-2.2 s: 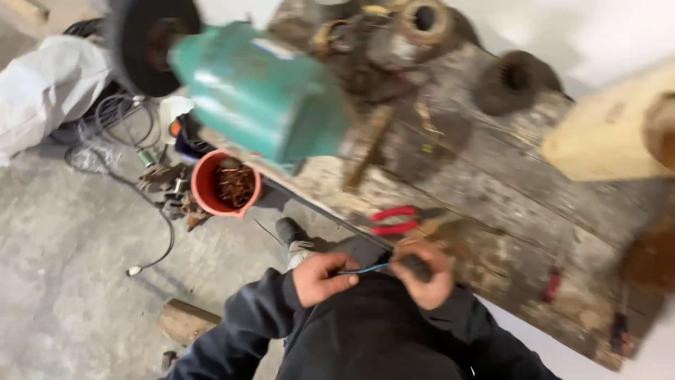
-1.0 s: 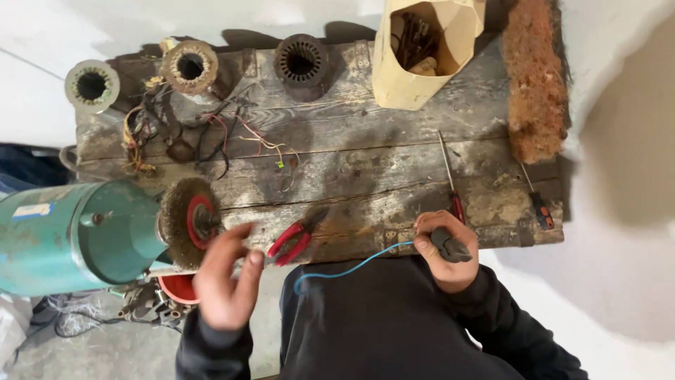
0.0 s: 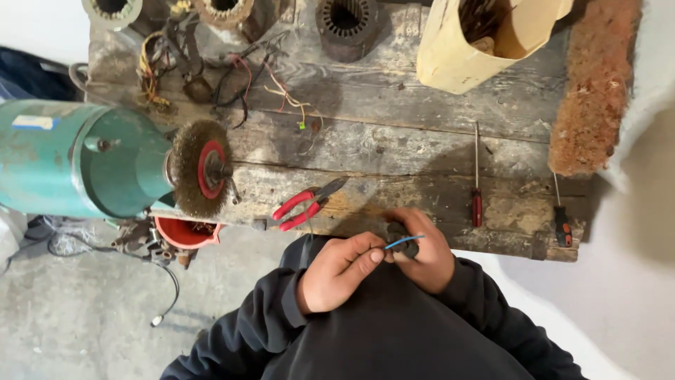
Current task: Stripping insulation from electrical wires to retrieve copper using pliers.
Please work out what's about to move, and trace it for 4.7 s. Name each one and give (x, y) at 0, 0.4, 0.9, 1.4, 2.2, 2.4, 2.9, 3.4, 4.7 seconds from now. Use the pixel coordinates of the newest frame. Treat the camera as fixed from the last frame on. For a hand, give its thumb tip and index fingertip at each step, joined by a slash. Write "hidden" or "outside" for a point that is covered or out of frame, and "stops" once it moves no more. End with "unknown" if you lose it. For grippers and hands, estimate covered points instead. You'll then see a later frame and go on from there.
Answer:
blue insulated copper wire: (388, 247) (392, 251) (399, 257) (407, 269) (402, 273) (400, 274) (401, 274) (378, 275) (364, 306)
pliers with black and red handles: (403, 241) (404, 241) (402, 247) (402, 248) (401, 254) (398, 255) (397, 254) (406, 251) (400, 279)
left hand: (380, 253)/(386, 258) (385, 259)/(390, 258) (391, 270)/(388, 265) (391, 270)/(395, 289) (389, 287)/(386, 280) (388, 284)/(387, 271) (388, 285)/(388, 284) (381, 301)/(375, 298) (328, 336)/(315, 329)
right hand: (387, 253)/(387, 215) (382, 252)/(390, 219) (381, 252)/(391, 228) (377, 255)/(389, 217) (379, 265)/(385, 227) (380, 261)/(385, 228) (377, 267)/(385, 230) (385, 256)/(391, 239) (376, 303)/(387, 272)

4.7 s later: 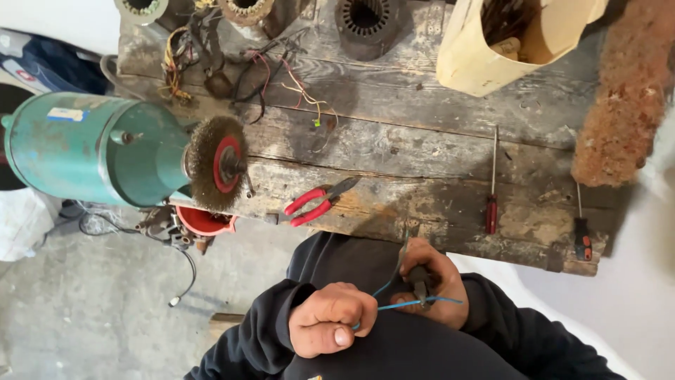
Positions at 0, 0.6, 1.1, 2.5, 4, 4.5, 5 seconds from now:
blue insulated copper wire: (382, 308) (385, 318) (372, 293) (384, 318) (383, 296) (378, 286) (382, 289)
pliers with black and red handles: (420, 283) (428, 290) (414, 278) (424, 307) (419, 276) stops
left hand: (345, 338)/(332, 330) (353, 361)/(336, 346) (365, 357)/(347, 339) outside/(324, 354) (361, 365)/(329, 324) (346, 351)/(328, 321) (359, 351)/(331, 323)
right hand: (394, 305)/(406, 275) (399, 305)/(412, 269) (396, 297)/(379, 256) (398, 327)/(404, 308) (399, 274)/(394, 255) (402, 270)/(399, 246) (399, 274)/(399, 259)

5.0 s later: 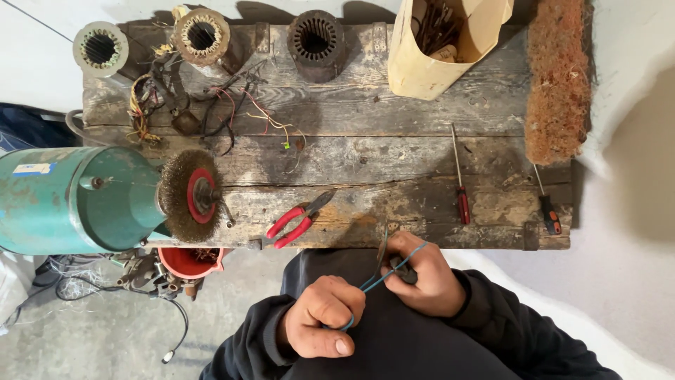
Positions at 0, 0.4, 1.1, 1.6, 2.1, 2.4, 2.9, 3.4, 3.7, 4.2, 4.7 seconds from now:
blue insulated copper wire: (368, 289) (357, 302) (370, 295) (371, 298) (370, 298) (313, 297) (326, 267) (387, 259) (383, 241) (407, 259) (385, 230)
pliers with black and red handles: (403, 270) (404, 283) (403, 278) (413, 277) (422, 276) (469, 259) (389, 238) (441, 241) (444, 244) (456, 236) (426, 234)
left hand: (348, 352)/(320, 328) (337, 364)/(304, 342) (349, 361)/(321, 337) (351, 358)/(322, 339) (349, 355)/(317, 335) (306, 361)/(277, 342) (326, 328)/(299, 314) (386, 289)/(368, 290) (376, 255)/(371, 255) (395, 263)/(396, 270) (376, 241)/(380, 240)
right hand: (385, 272)/(384, 258) (380, 297)/(389, 278) (387, 281)/(386, 269) (390, 288)/(397, 278) (396, 283)/(410, 276) (452, 263)/(468, 257) (388, 252)/(375, 222) (414, 252)/(410, 242) (412, 240)/(416, 236) (433, 253)/(422, 228) (422, 251)/(412, 224)

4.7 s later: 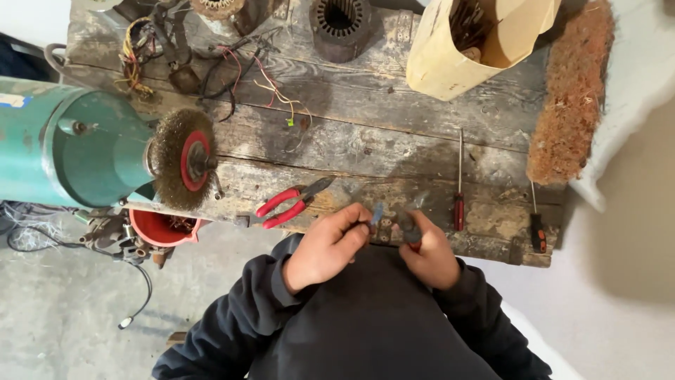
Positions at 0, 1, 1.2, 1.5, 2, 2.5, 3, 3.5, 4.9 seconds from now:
blue insulated copper wire: (376, 220) (391, 236) (393, 237) (396, 240) (399, 266) (404, 270) (393, 260) (396, 266) (379, 340)
pliers with black and red handles: (410, 230) (405, 242) (407, 243) (407, 245) (404, 245) (406, 251) (402, 245) (399, 248) (389, 246)
left hand: (366, 229)/(370, 229) (385, 246)/(383, 250) (387, 247)/(385, 245) (385, 253)/(384, 246) (389, 273)/(390, 286) (391, 276)/(389, 290) (383, 268)/(381, 257) (384, 276)/(384, 280) (391, 352)/(397, 343)
right hand: (405, 247)/(398, 219) (405, 254)/(394, 217) (403, 254)/(395, 221) (401, 245)/(402, 224) (384, 255)/(393, 216) (390, 243)/(397, 228) (391, 245)/(394, 214) (381, 248)/(390, 215) (376, 264)/(378, 249)

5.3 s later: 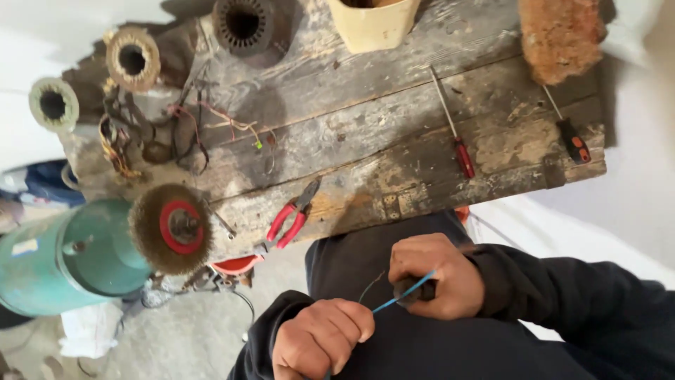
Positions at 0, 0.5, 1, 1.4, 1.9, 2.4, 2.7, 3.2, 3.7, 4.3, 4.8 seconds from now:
blue insulated copper wire: (378, 308) (356, 325) (325, 345) (289, 379) outside outside outside outside outside outside (208, 375)
pliers with black and red handles: (411, 290) (412, 291) (394, 296) (355, 310) (303, 346) (284, 362) (293, 354) (310, 343) (335, 328) (386, 249) (383, 197)
left hand: outside/(310, 367) outside outside outside outside outside outside outside outside outside outside
right hand: (402, 302)/(404, 286) (389, 300)/(401, 290) (375, 304)/(384, 294) (337, 323)/(341, 315) (293, 359)/(293, 349) (277, 378)/(273, 370) (284, 366)/(281, 362) (296, 353)/(299, 348) (320, 339)/(324, 334) (367, 292)/(373, 278) (382, 213)/(366, 196)

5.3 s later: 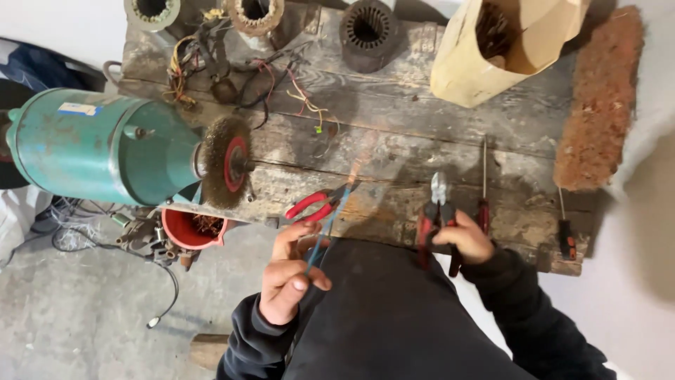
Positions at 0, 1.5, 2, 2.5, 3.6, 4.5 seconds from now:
blue insulated copper wire: (316, 248) (419, 224) (429, 232) (429, 237) (460, 207) (441, 200)
pliers with black and red handles: (439, 209) (438, 228) (443, 228) (440, 233) (463, 217) (450, 202)
left hand: (295, 282)/(323, 284) (421, 235)/(422, 237) (433, 242)/(429, 244) (431, 250)/(429, 247) (467, 206)/(467, 201) (445, 202)/(456, 192)
right hand: (439, 238)/(426, 218) (433, 233)/(432, 216) (434, 234)/(426, 206) (431, 238)/(426, 215) (453, 216)/(458, 199) (458, 208)/(463, 198)

